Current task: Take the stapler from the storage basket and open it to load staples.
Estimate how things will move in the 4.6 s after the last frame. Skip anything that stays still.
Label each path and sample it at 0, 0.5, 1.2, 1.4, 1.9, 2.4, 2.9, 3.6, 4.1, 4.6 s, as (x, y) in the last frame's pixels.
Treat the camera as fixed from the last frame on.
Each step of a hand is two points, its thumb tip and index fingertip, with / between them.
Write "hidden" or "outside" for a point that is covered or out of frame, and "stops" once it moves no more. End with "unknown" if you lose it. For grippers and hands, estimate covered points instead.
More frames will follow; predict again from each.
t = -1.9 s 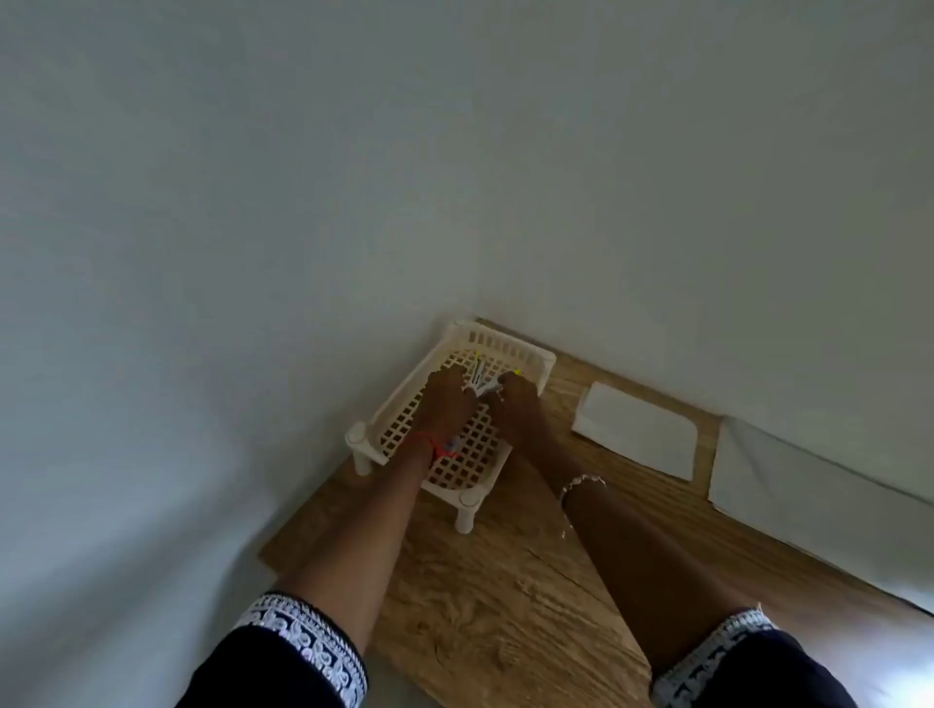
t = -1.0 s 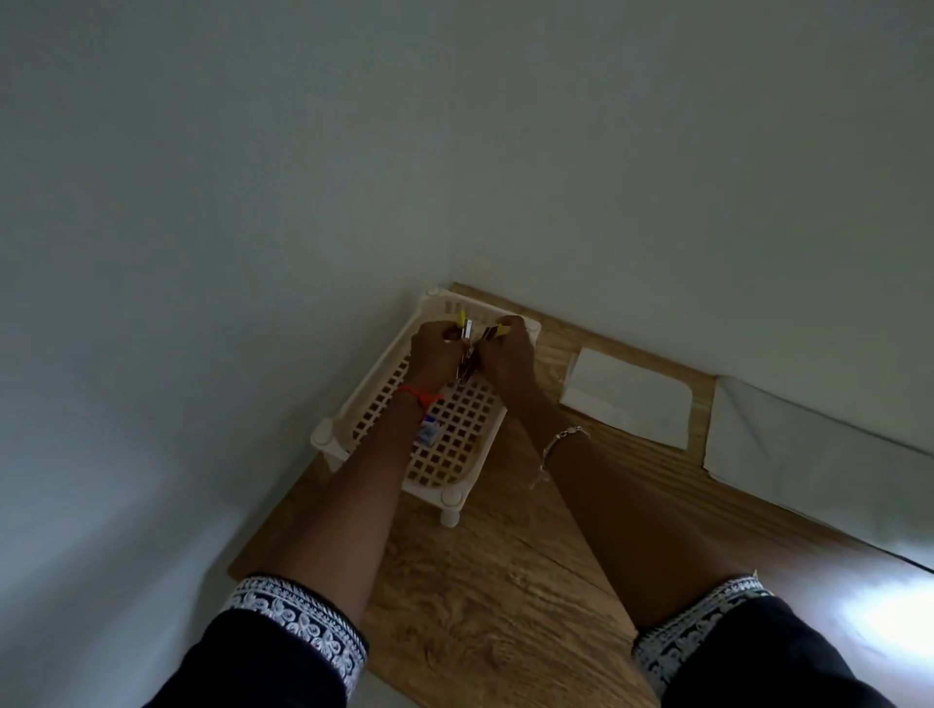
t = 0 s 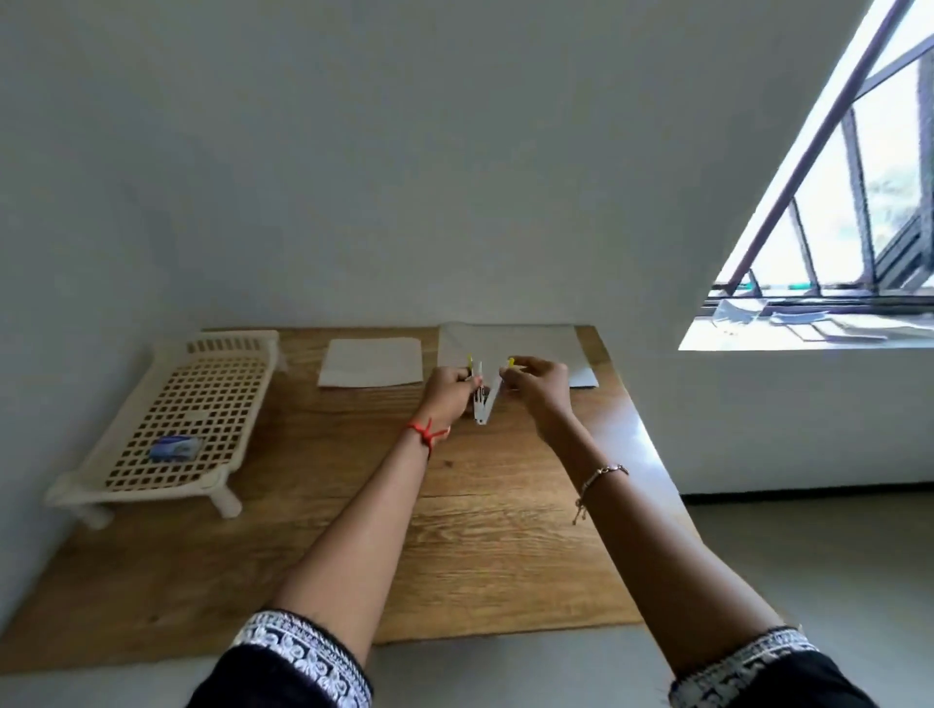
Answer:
metal stapler with yellow tips: (485, 391) (547, 434) (495, 404) (497, 412) (511, 435) (542, 422) (546, 408) (545, 404) (549, 411) (556, 417)
left hand: (477, 381)/(487, 388) (537, 406)/(558, 433) (475, 378)/(496, 385) (461, 373)/(481, 374) (484, 380)/(505, 382) (522, 362)/(550, 368) (536, 345)/(549, 352) (527, 336)/(541, 343) (528, 345)/(540, 347) (535, 355)/(545, 354)
right hand: (499, 372)/(500, 363) (556, 410)/(556, 402) (514, 412)/(512, 396) (525, 451)/(513, 424) (531, 435)/(521, 424) (539, 361)/(536, 354) (543, 344)/(539, 339) (540, 353)/(539, 356) (535, 365)/(540, 368) (545, 367)/(549, 374)

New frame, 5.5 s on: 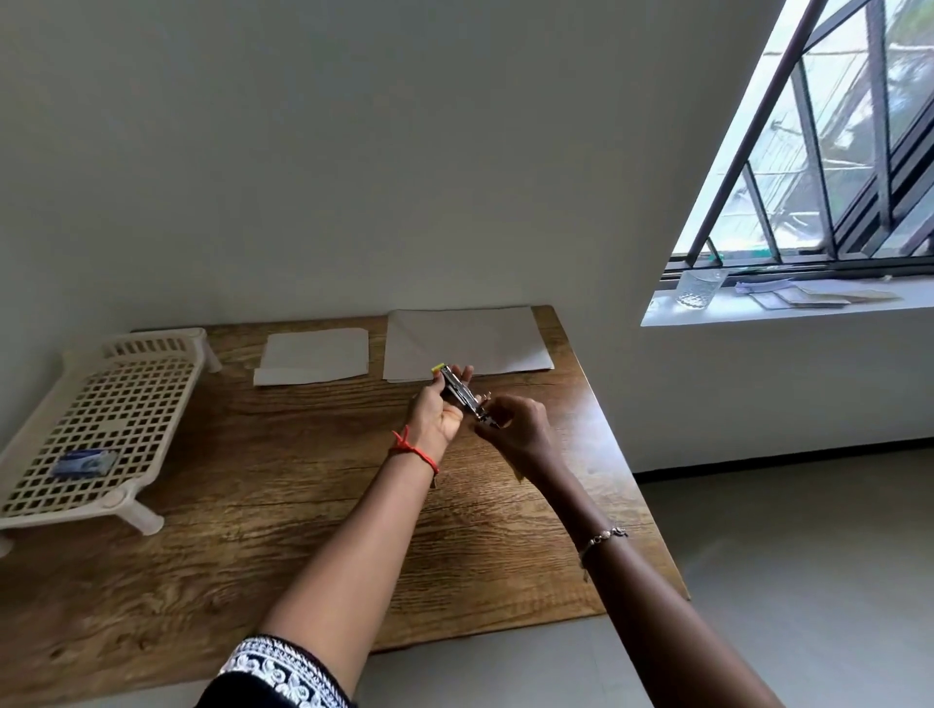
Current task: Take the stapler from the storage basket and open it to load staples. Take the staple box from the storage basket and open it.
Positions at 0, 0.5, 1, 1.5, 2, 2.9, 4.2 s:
metal stapler with yellow tips: (473, 409) (473, 433) (470, 435) (518, 467) stops
small blue staple box: (85, 464) (85, 464) (85, 464) (85, 464) (85, 464) (74, 462) (315, 325)
left hand: (441, 374)/(454, 370) (437, 424)/(434, 415) (428, 421)/(427, 413) (407, 400)/(401, 392) (252, 374)/(247, 354) (29, 481)/(40, 445) (307, 322)/(326, 318)
right hand: (471, 424)/(483, 419) (483, 448)/(486, 439) (476, 445)/(484, 432) (453, 415)/(463, 383) (294, 357)/(298, 336) (79, 469)/(105, 442) (301, 344)/(323, 347)

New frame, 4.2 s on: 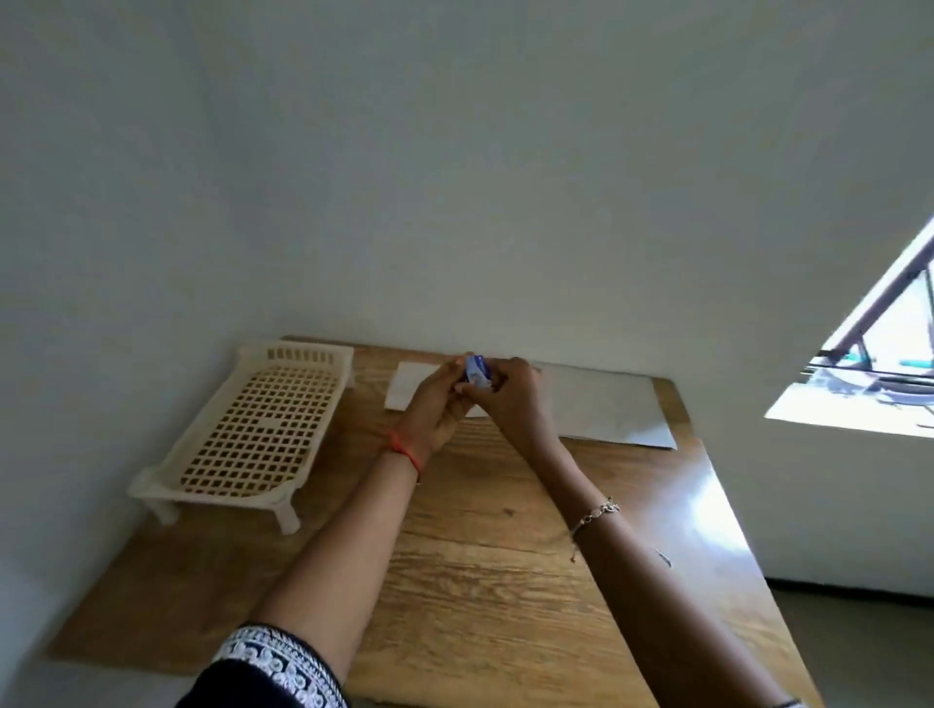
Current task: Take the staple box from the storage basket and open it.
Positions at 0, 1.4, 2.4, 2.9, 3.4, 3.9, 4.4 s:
small blue staple box: (477, 371) (541, 418) (547, 422) (545, 426) (546, 429) (545, 431) (541, 423)
left hand: (463, 364)/(484, 364) (528, 397)/(540, 399) (528, 402)/(541, 401) (525, 405)/(545, 406) (527, 409)/(548, 410) (526, 409)/(545, 411) (522, 404)/(539, 405)
right hand: (463, 386)/(482, 393) (553, 443)/(554, 443) (553, 471)/(553, 448) (557, 468)/(553, 456) (556, 465)/(562, 438) (589, 438)/(587, 437) (556, 485)/(556, 471)

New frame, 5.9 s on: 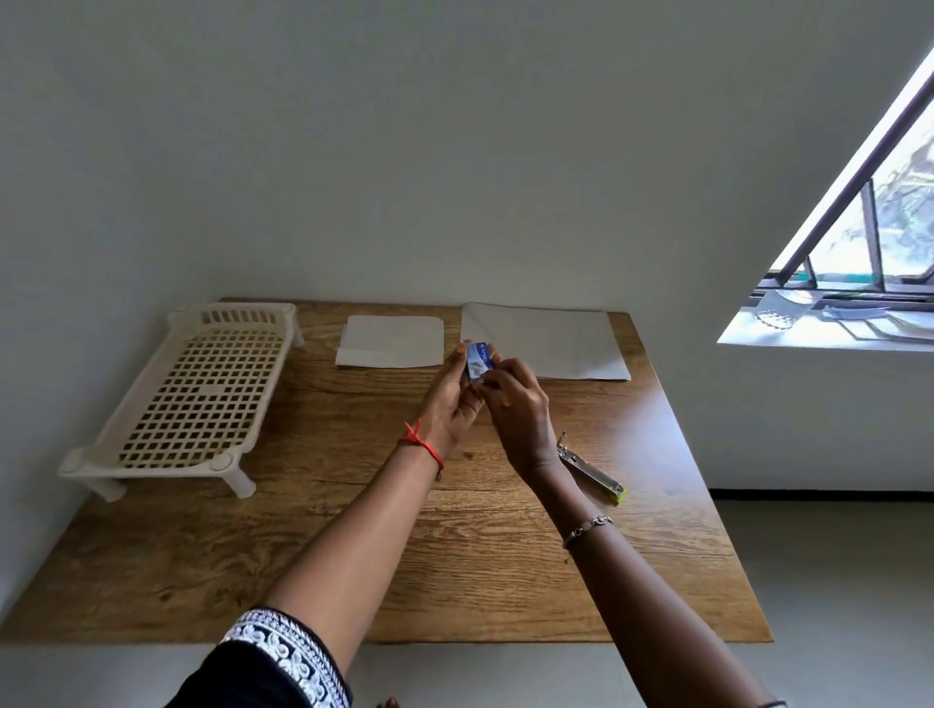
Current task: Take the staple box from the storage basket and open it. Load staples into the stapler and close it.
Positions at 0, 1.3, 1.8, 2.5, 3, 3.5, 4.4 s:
metal stapler with yellow tips: (575, 461) (575, 461) (575, 461) (575, 461) (575, 461) (526, 425) (517, 389)
small blue staple box: (479, 361) (177, 402) (194, 419) stops
strip of staples: hidden hidden (264, 368) (521, 374) hidden hidden (542, 350)
left hand: (464, 350)/(484, 351) (157, 389)/(167, 384) (192, 351)/(198, 353) (476, 393)/(479, 379) (515, 433)/(523, 434) (509, 430)/(520, 433) (511, 345)/(530, 351)
right hand: (486, 385)/(481, 374) (196, 406)/(223, 404) (269, 368)/(258, 365) (526, 378)/(525, 371) (540, 420)/(557, 430) (524, 428)/(544, 434) (546, 366)/(536, 347)

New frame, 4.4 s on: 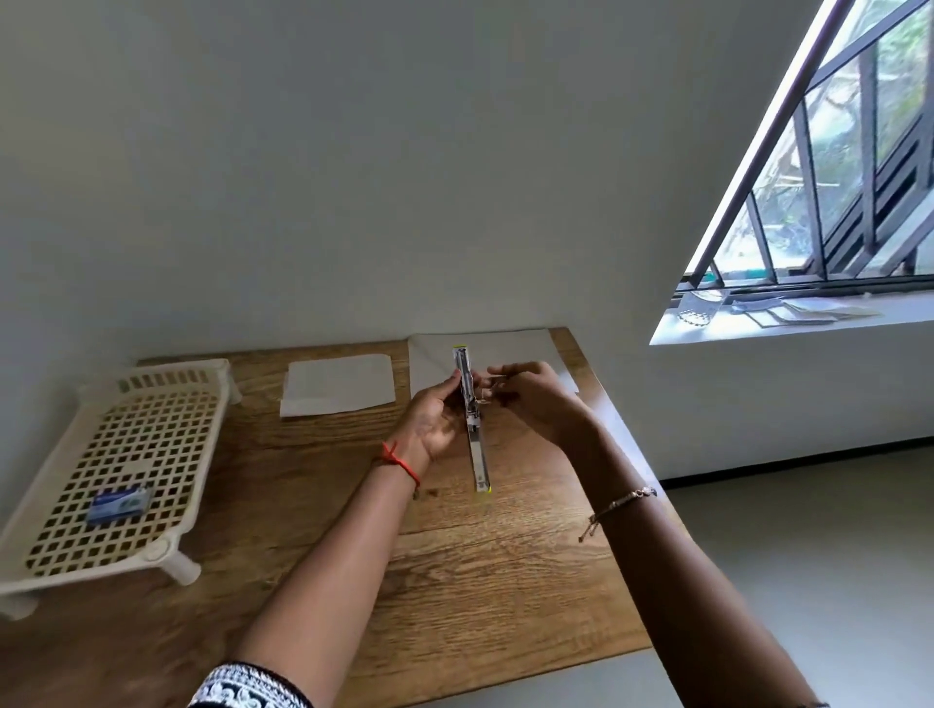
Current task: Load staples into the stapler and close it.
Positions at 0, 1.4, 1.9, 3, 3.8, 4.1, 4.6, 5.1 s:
metal stapler with yellow tips: (473, 418) (487, 361) (491, 365) (493, 394) (509, 441) (503, 462) (511, 477) (513, 483)
strip of staples: (492, 378) (503, 321) (506, 319) (494, 351) (499, 392) (492, 407) hidden hidden
left hand: (461, 375)/(480, 380) (482, 318)/(497, 310) (487, 322)/(503, 312) (487, 351)/(498, 348) (495, 401)/(514, 401) (486, 421)/(512, 420) (497, 438)/(514, 439) (499, 442)/(517, 441)
right hand: (497, 392)/(486, 375) (501, 325)/(504, 305) (501, 323)/(508, 308) (498, 346)/(495, 338) (510, 388)/(503, 384) (534, 430)/(503, 426) (539, 445)/(506, 418) (511, 455)/(515, 426)

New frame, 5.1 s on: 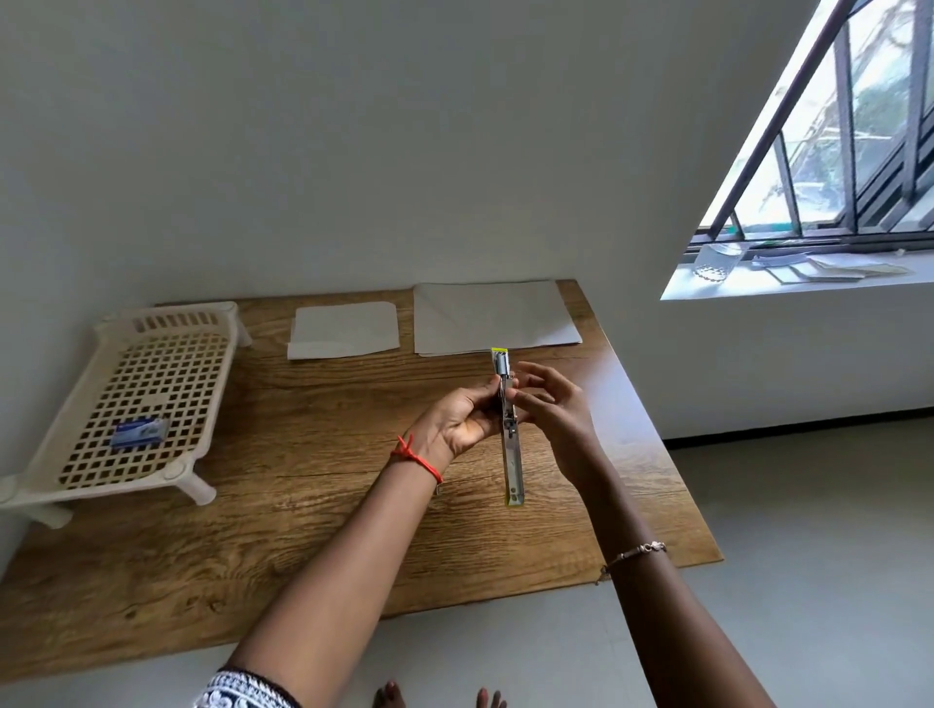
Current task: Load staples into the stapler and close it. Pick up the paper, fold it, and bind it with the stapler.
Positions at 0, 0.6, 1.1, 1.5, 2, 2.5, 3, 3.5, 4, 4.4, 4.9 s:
metal stapler with yellow tips: (508, 423) (513, 414) (498, 383) (503, 359) (502, 357) (490, 352) (468, 392) (460, 398) (453, 392) (445, 402) (445, 402)
left hand: (495, 384)/(512, 382) (503, 372)/(519, 370) (486, 350)/(506, 343) (491, 362)/(506, 359) (494, 356)/(507, 356) (469, 355)/(488, 359) (421, 389)/(428, 386) (406, 389)/(411, 386) (391, 375)/(395, 373) (350, 352)/(352, 350) (321, 340)/(284, 342)
right hand: (505, 394)/(511, 368) (510, 381)/(509, 363) (495, 407)/(508, 336) (497, 343)/(487, 342) (503, 335)/(493, 339) (497, 324)/(471, 338) (459, 407)/(467, 394) (444, 413)/(464, 392) (437, 403)/(474, 379) (412, 341)/(434, 333) (372, 334)/(399, 324)

